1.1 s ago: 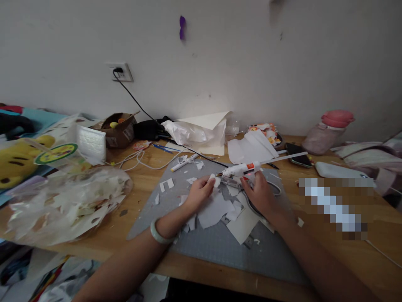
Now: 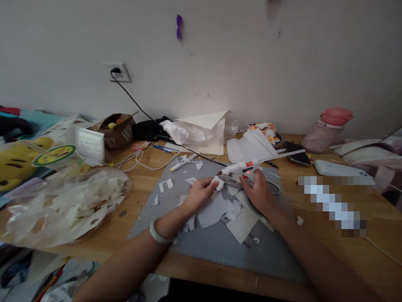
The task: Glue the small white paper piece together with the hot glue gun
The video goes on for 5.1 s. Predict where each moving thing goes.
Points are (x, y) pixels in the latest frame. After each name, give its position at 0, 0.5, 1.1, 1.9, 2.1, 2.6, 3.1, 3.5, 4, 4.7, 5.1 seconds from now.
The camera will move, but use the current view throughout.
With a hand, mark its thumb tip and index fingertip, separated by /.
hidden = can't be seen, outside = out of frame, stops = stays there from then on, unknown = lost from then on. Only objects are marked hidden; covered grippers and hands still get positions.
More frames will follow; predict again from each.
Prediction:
left hand: (220, 181)/(212, 191) (220, 180)/(212, 191) (219, 180)/(212, 191) (219, 178)/(211, 190) (218, 177)/(209, 189) (219, 181)/(214, 185) (216, 182)/(212, 183) (216, 182)/(212, 181) stops

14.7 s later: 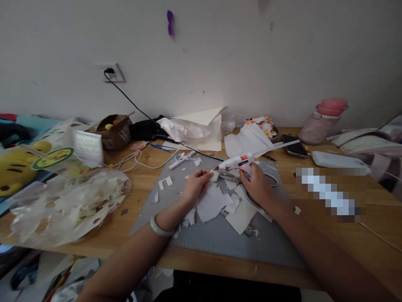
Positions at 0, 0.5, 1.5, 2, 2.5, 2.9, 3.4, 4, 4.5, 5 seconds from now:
white hot glue gun: (238, 161) (240, 161) (238, 162) (239, 160) (248, 154) (242, 161) (224, 178) (223, 181) (246, 160) (254, 156)
small white paper piece: (214, 176) (214, 175) (214, 175) (213, 175) (214, 185) hidden hidden hidden hidden (214, 184)
left hand: (214, 173)/(210, 176) (214, 173)/(210, 175) (214, 173)/(210, 175) (213, 172)/(209, 175) (213, 181)/(211, 184) (224, 182)/(224, 195) (234, 192)/(244, 203) (239, 199)/(244, 217) (224, 190)/(214, 200) (214, 188)/(211, 184)
right hand: (241, 171)/(244, 168) (244, 171)/(244, 168) (244, 172)/(243, 169) (242, 170)/(244, 167) (249, 163)/(249, 165) (242, 169)/(242, 167) (234, 179)/(225, 170) (236, 181)/(224, 174) (245, 167)/(244, 164) (248, 164)/(253, 169)

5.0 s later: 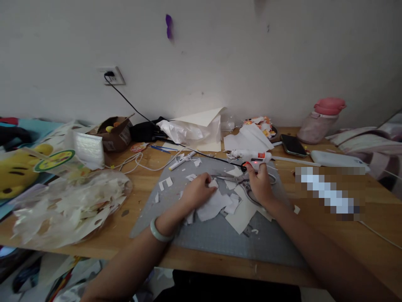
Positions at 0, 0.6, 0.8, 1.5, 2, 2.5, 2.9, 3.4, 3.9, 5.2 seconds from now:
white hot glue gun: (252, 156) (249, 158) (248, 159) (245, 161) (243, 162) stops
small white paper piece: (214, 185) (216, 184) (217, 183) (213, 173) stops
left hand: (213, 188)/(210, 184) (217, 186)/(213, 189) (219, 183)/(213, 192) (212, 172)/(211, 181) (212, 173)/(211, 184) stops
right hand: (247, 164)/(252, 168) (240, 168)/(248, 163) (239, 168)/(247, 162) (237, 170)/(247, 172) (238, 171)/(245, 171) stops

